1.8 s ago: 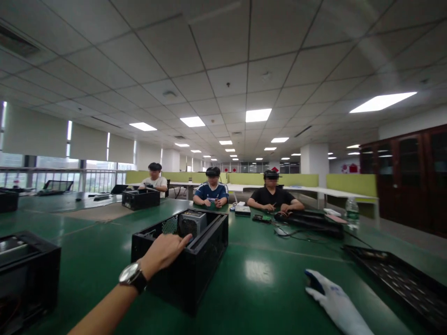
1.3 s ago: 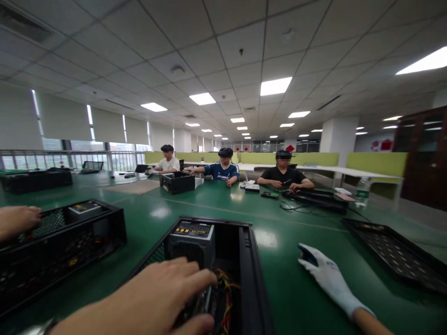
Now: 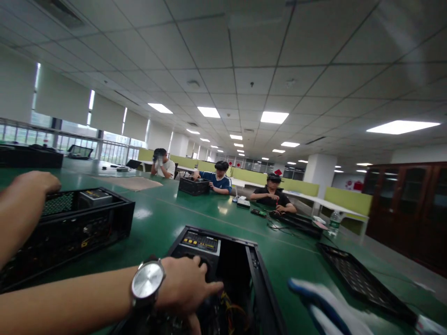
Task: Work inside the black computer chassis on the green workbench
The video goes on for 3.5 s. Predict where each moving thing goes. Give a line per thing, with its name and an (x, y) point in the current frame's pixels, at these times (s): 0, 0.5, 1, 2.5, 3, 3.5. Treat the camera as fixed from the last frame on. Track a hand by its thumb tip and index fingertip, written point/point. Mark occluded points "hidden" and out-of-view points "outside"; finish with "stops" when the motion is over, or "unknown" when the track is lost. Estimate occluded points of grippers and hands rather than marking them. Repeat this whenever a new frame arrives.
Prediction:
black computer chassis with power supply: (208, 287) (176, 243) (163, 225) (142, 210) stops
black computer chassis with teal part: (193, 186) (193, 186) (193, 186) (193, 186) (193, 186) (217, 213)

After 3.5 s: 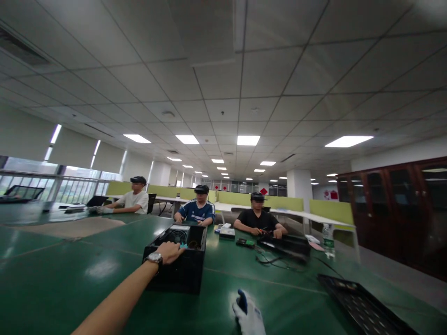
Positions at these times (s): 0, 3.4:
black computer chassis with teal part: (178, 256) (88, 268)
left hand: (188, 256)/(183, 253) outside
right hand: (238, 302)/(240, 290) (267, 292)/(270, 282)

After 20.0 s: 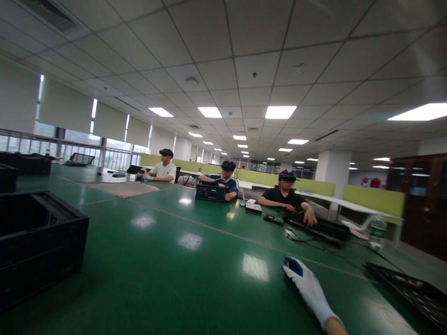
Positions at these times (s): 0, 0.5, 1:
black computer chassis with teal part: (211, 192) (211, 192) (218, 247)
right hand: (287, 264)/(290, 258) (289, 274)/(291, 265) (295, 279)/(293, 269)

